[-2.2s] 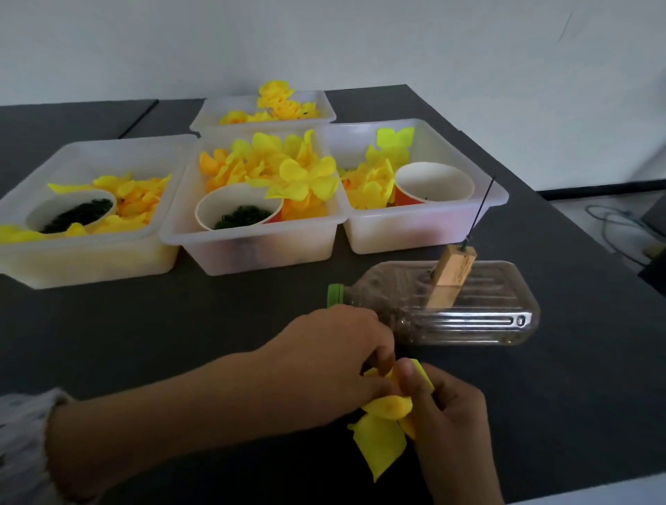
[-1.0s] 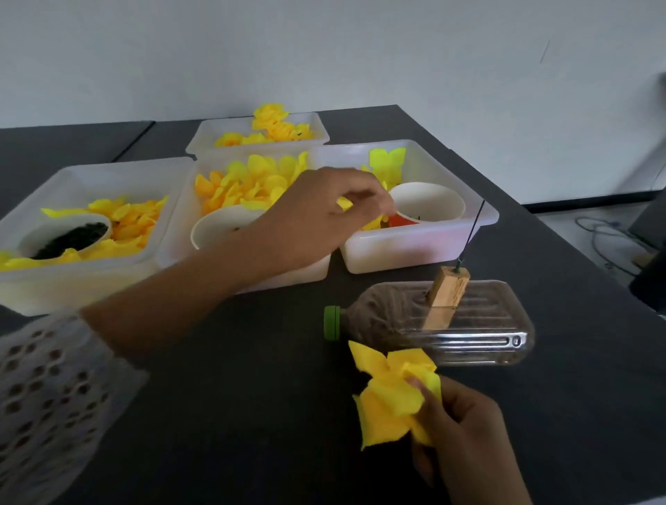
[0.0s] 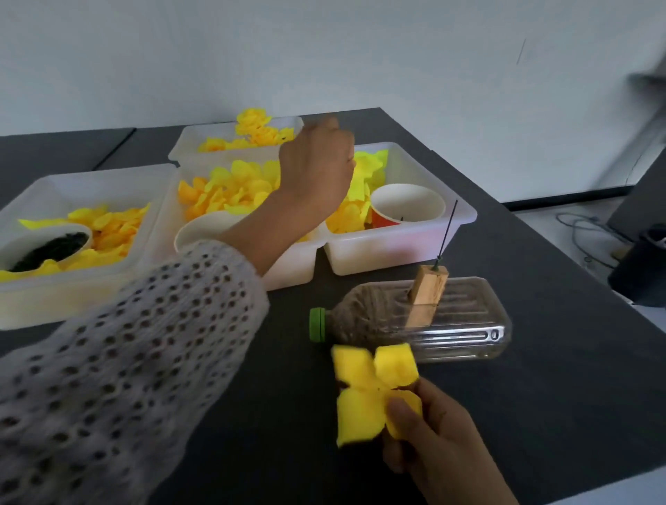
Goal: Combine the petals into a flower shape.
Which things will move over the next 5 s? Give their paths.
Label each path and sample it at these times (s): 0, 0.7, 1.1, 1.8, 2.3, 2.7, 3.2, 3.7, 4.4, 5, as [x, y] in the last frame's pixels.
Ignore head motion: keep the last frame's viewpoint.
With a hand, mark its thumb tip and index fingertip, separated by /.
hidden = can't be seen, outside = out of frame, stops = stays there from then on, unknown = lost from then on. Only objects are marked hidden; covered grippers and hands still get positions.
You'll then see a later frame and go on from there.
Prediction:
stack of yellow fabric petals: [377, 392] [363, 421] [380, 410] [402, 389] [367, 412] [374, 421] [392, 409] [387, 388] [383, 408] [402, 379]
yellow fabric petal piece: hidden hidden [368, 292] [353, 205] [353, 205] [353, 205] hidden hidden hidden hidden
yellow fabric petal piece: hidden hidden hidden hidden hidden [368, 360] [367, 167] hidden hidden hidden
left hand: [345, 152]/[342, 156] [382, 401]/[373, 369] [360, 280]/[356, 276] [330, 185]/[349, 181] [412, 401]/[412, 361] [373, 351]/[374, 346] [354, 157]/[350, 154] [340, 200]/[362, 195] [400, 374]/[396, 372] [344, 157]/[348, 156]
right hand: [382, 398]/[369, 395] [372, 377]/[349, 391] [380, 373]/[376, 404] [396, 436]/[377, 423] [377, 371]/[361, 411] [392, 377]/[388, 433] [405, 402]/[376, 394] [393, 417]/[371, 409] [411, 370]/[400, 428] [400, 390]/[392, 424]

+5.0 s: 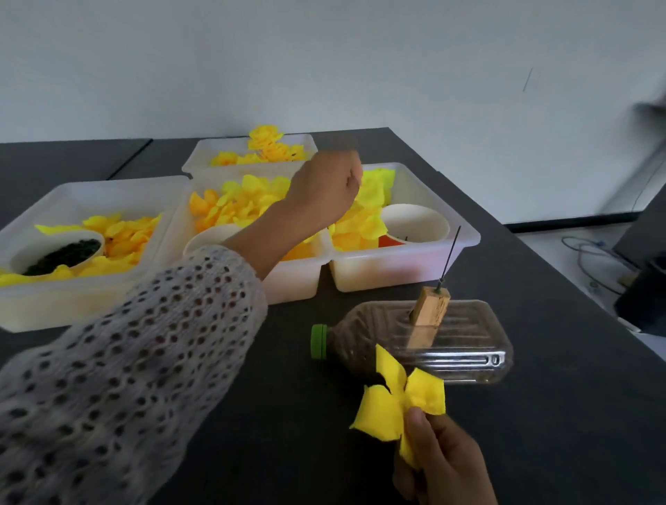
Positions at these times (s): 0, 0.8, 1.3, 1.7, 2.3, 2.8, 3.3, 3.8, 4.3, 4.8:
stack of yellow fabric petals: [401, 401] [383, 410] [383, 412] [374, 417] [402, 406] [404, 383] [385, 391] [364, 411] [394, 398] [404, 396]
yellow fabric petal piece: hidden hidden hidden [385, 375] [358, 145] hidden hidden hidden hidden hidden
yellow fabric petal piece: hidden hidden hidden hidden hidden hidden hidden hidden [362, 233] [379, 197]
left hand: [352, 177]/[356, 177] [394, 413]/[395, 386] [388, 402]/[393, 394] [380, 368]/[379, 370] [342, 139]/[342, 141] [347, 204]/[357, 210] [395, 390]/[401, 377] [397, 385]/[397, 380] [349, 222]/[354, 225] [359, 193]/[373, 189]
right hand: [399, 412]/[389, 447] [364, 405]/[354, 422] [379, 396]/[367, 428] [371, 394]/[370, 421] [407, 407]/[388, 394] [392, 419]/[392, 378] [356, 414]/[345, 402] [382, 382]/[355, 404] [411, 388]/[397, 420] [419, 400]/[405, 364]

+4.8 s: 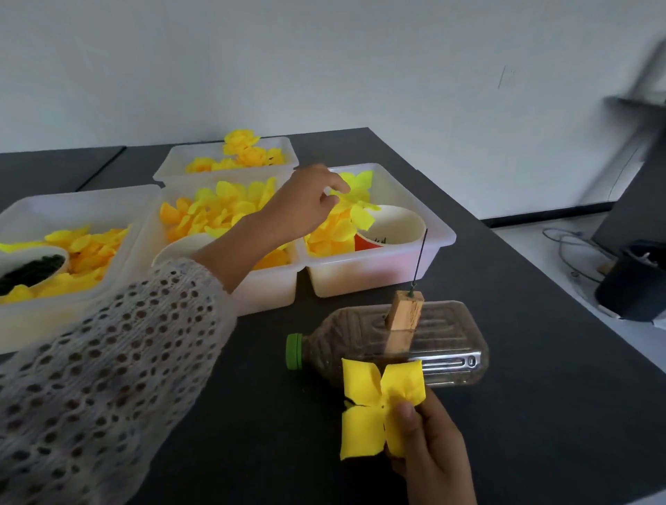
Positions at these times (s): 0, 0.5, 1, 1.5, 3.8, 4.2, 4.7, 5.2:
stack of yellow fabric petals: [381, 404] [355, 374] [339, 390] [328, 373] [319, 293] [308, 269] [276, 303] [258, 293]
yellow fabric petal piece: [354, 200] [344, 216] [344, 216] [344, 216] hidden hidden hidden hidden
left hand: [333, 196]/[347, 192] [351, 404]/[363, 323] [330, 399]/[334, 323] [343, 341]/[344, 323] [370, 173]/[370, 182] [312, 249]/[338, 237] [276, 281]/[310, 269] [287, 232]/[281, 232]
right hand: [395, 408]/[381, 370] [347, 417]/[334, 385] [330, 421]/[325, 436] [343, 302]/[335, 370] [338, 287]/[325, 278] [295, 297]/[287, 291] [267, 286]/[265, 312] [267, 273]/[265, 317]

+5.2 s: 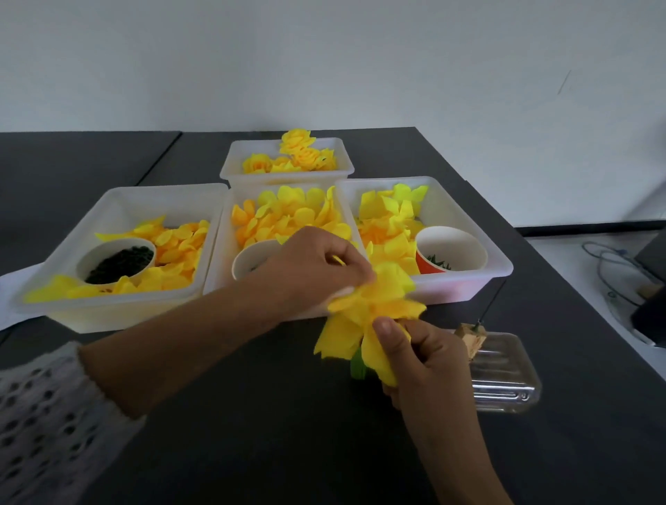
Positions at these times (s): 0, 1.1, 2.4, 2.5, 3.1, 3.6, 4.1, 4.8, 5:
stack of yellow fabric petals: [366, 333] [396, 324] [401, 332] [395, 339] [400, 336] [399, 316] [403, 306] [409, 318] [405, 326]
yellow fabric petal piece: hidden hidden [403, 183] [403, 200] hidden hidden hidden hidden hidden
yellow fabric petal piece: hidden hidden hidden hidden hidden [381, 290] [387, 276] [399, 274] [385, 214]
left hand: [378, 271]/[377, 274] [433, 280]/[442, 288] [398, 184]/[389, 181] [399, 187]/[385, 190] [409, 222]/[416, 198] [403, 301]/[398, 298] [406, 287]/[401, 287] [403, 251]/[407, 259] [381, 191]/[380, 203]
right hand: [380, 322]/[366, 351] [399, 323]/[385, 338] [395, 342]/[386, 334] [396, 354]/[384, 328] [410, 333]/[401, 353] [415, 295]/[409, 347] [413, 309]/[390, 303] [423, 309]/[426, 359] [423, 320]/[407, 357]

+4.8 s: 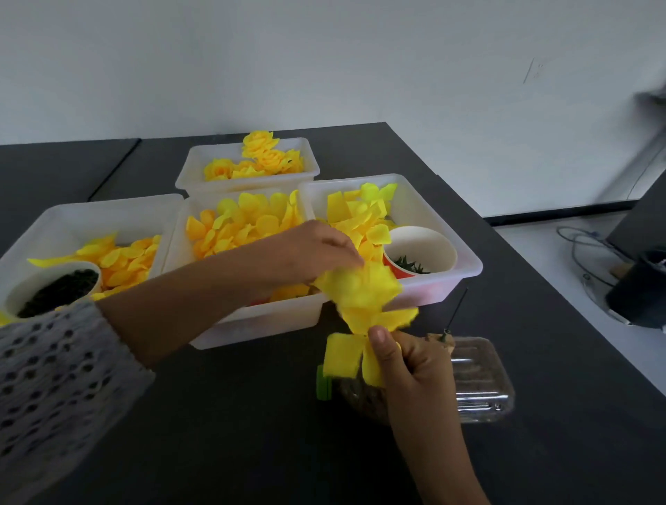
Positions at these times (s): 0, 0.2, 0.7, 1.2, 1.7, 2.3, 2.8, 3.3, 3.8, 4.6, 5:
stack of yellow fabric petals: [366, 338] [365, 346] [372, 336] [379, 342] [378, 343] [372, 323] [370, 335] [357, 338] [354, 333] [363, 348] [355, 361]
yellow fabric petal piece: [359, 286] [345, 219] hidden hidden hidden hidden hidden hidden hidden hidden hidden
left hand: [363, 261]/[365, 270] [340, 195]/[339, 207] [350, 215]/[355, 219] [381, 343]/[381, 332] [397, 379]/[384, 340] [367, 336]/[363, 334] [374, 343]/[365, 357] [342, 335]/[353, 344] [361, 321]/[355, 341] [356, 334]/[342, 357] [368, 359]/[351, 357]
right hand: [379, 330]/[387, 382] [382, 340]/[370, 378] [362, 367]/[355, 357] [365, 339]/[353, 360] [397, 323]/[370, 366] [399, 312]/[376, 355] [378, 327]/[357, 335] [386, 331]/[374, 333] [358, 330]/[357, 346] [373, 346]/[378, 363] [349, 357]/[356, 365]

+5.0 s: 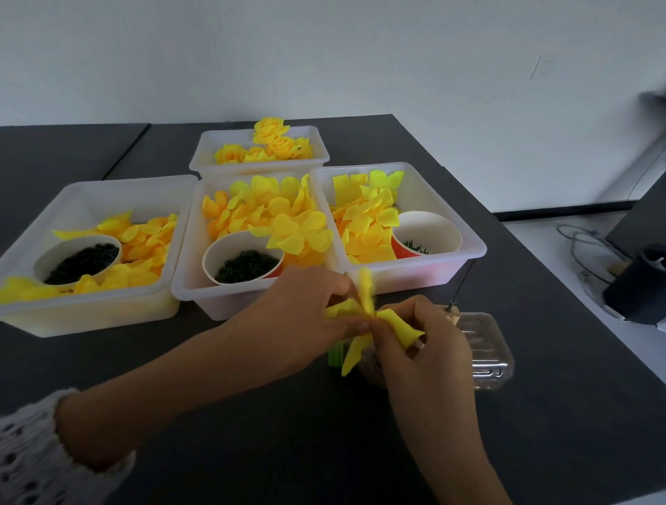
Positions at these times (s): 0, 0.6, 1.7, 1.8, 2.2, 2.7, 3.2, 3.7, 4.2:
stack of yellow fabric petals: [370, 321] [378, 338] [385, 384] [375, 397] [360, 417] [388, 440] [371, 423] [424, 412] [454, 401]
yellow fabric petal piece: hidden hidden hidden hidden hidden [315, 413] [318, 465] [280, 418] [287, 338]
left hand: [382, 319]/[366, 317] [379, 328]/[360, 336] [374, 376]/[355, 407] [369, 387]/[346, 423] [337, 400]/[322, 440] [320, 380]/[303, 426] [338, 445]/[331, 480] [276, 400]/[265, 431] [292, 343]/[296, 316]
right hand: [364, 318]/[372, 323] [374, 335]/[388, 351] [379, 371]/[371, 382] [368, 378]/[365, 373] [373, 404]/[357, 418] [397, 417]/[383, 429] [339, 416]/[350, 415] [431, 403]/[424, 402] [430, 405]/[430, 390]

